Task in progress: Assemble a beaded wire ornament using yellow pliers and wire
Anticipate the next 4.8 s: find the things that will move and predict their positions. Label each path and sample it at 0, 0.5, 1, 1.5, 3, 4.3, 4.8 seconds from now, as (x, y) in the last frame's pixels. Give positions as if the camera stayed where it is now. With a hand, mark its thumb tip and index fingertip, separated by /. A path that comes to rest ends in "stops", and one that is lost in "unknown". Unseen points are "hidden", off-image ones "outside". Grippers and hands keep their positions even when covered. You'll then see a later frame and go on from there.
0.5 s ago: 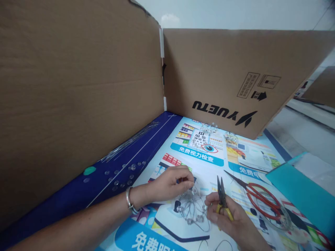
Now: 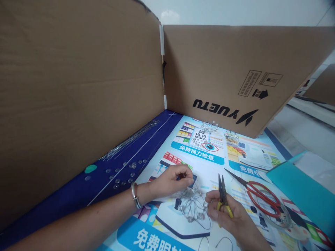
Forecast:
yellow-handled pliers: (223, 197) (224, 198) (225, 199) (224, 197) (228, 202) stops

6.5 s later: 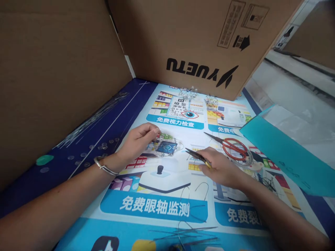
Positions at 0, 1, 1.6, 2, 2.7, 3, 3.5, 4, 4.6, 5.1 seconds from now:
yellow-handled pliers: (200, 158) (188, 180) (184, 200) (192, 178) (201, 167) (199, 159) (176, 194) (183, 169) (199, 155) (199, 143)
beaded wire ornament: (165, 145) (167, 142) (166, 139) (168, 144) (173, 150) (171, 149) (171, 148) (169, 145) (170, 149) (171, 153)
bent silver wire pieces: (196, 195) (196, 195) (198, 199) (201, 203) (195, 189) (189, 180) hidden hidden (192, 174) (190, 171)
left hand: (128, 128)/(128, 134) (121, 122)/(124, 128) (120, 120)/(123, 126) (125, 124)/(127, 131) (132, 131)/(131, 141) (133, 131)/(131, 140) (132, 130)/(130, 141) (132, 130)/(132, 138) (133, 134)/(136, 138) (134, 137)/(136, 142)
right hand: (172, 164)/(163, 152) (154, 197)/(158, 181) (164, 199)/(165, 195) (165, 202)/(167, 178) (171, 192)/(171, 168) (166, 174)/(168, 161) (149, 207)/(153, 191) (161, 173)/(156, 171) (168, 159)/(162, 151) (160, 149)/(156, 146)

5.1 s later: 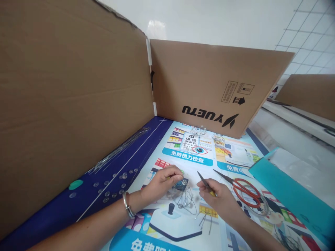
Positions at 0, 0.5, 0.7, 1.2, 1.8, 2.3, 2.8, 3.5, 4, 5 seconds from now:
yellow-handled pliers: (207, 185) (188, 177) (191, 179) (199, 177) (201, 174) stops
right hand: (172, 188)/(169, 184) (161, 190)/(155, 184) (161, 189)/(157, 186) (167, 185)/(165, 179) (168, 178)/(167, 174) (167, 178)/(168, 176) stops

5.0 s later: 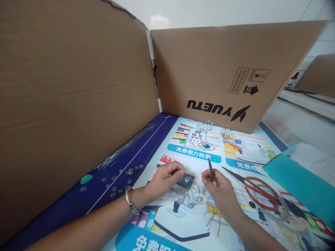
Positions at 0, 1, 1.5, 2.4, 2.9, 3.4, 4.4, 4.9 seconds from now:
yellow-handled pliers: (212, 173) (195, 167) (197, 166) (214, 171) (212, 171) (207, 171) (208, 171) (205, 168)
beaded wire ornament: (191, 192) (187, 192) (190, 190) (201, 193) (199, 193) (194, 192) (192, 192) (190, 190)
left hand: (154, 169)/(154, 174) (157, 173)/(157, 172) (156, 170)/(156, 171) (159, 172)/(159, 170) (159, 170)/(156, 169) (157, 171)/(155, 170) (156, 170)/(156, 171) (154, 174)/(157, 175)
right hand: (174, 176)/(175, 175) (162, 176)/(160, 173) (163, 173)/(167, 177) (176, 170)/(178, 176) (175, 172)/(177, 177) stops

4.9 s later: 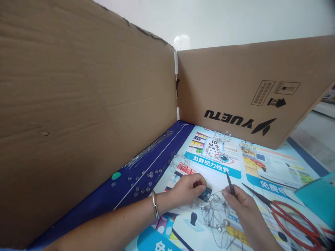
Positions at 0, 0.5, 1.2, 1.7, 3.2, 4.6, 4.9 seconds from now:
yellow-handled pliers: (232, 189) (232, 187) (235, 189) (234, 189) (232, 185) (238, 192) (241, 195)
beaded wire ornament: (214, 211) (215, 210) (217, 212) (217, 211) (216, 209) (219, 216) (221, 218)

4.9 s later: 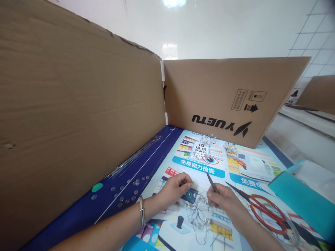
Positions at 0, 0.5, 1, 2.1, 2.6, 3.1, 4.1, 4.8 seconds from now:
yellow-handled pliers: (214, 187) (213, 187) (209, 187) (205, 189) (209, 192) (211, 191) stops
beaded wire ornament: (198, 211) (200, 211) (197, 210) (194, 210) (200, 217) (200, 215) (199, 211) (198, 211)
left hand: (161, 183)/(161, 184) (161, 183)/(162, 185) (161, 184)/(161, 184) (161, 185)/(161, 186) (165, 192)/(164, 191) (166, 190)/(162, 190) (163, 183)/(162, 182) (162, 182)/(161, 181)

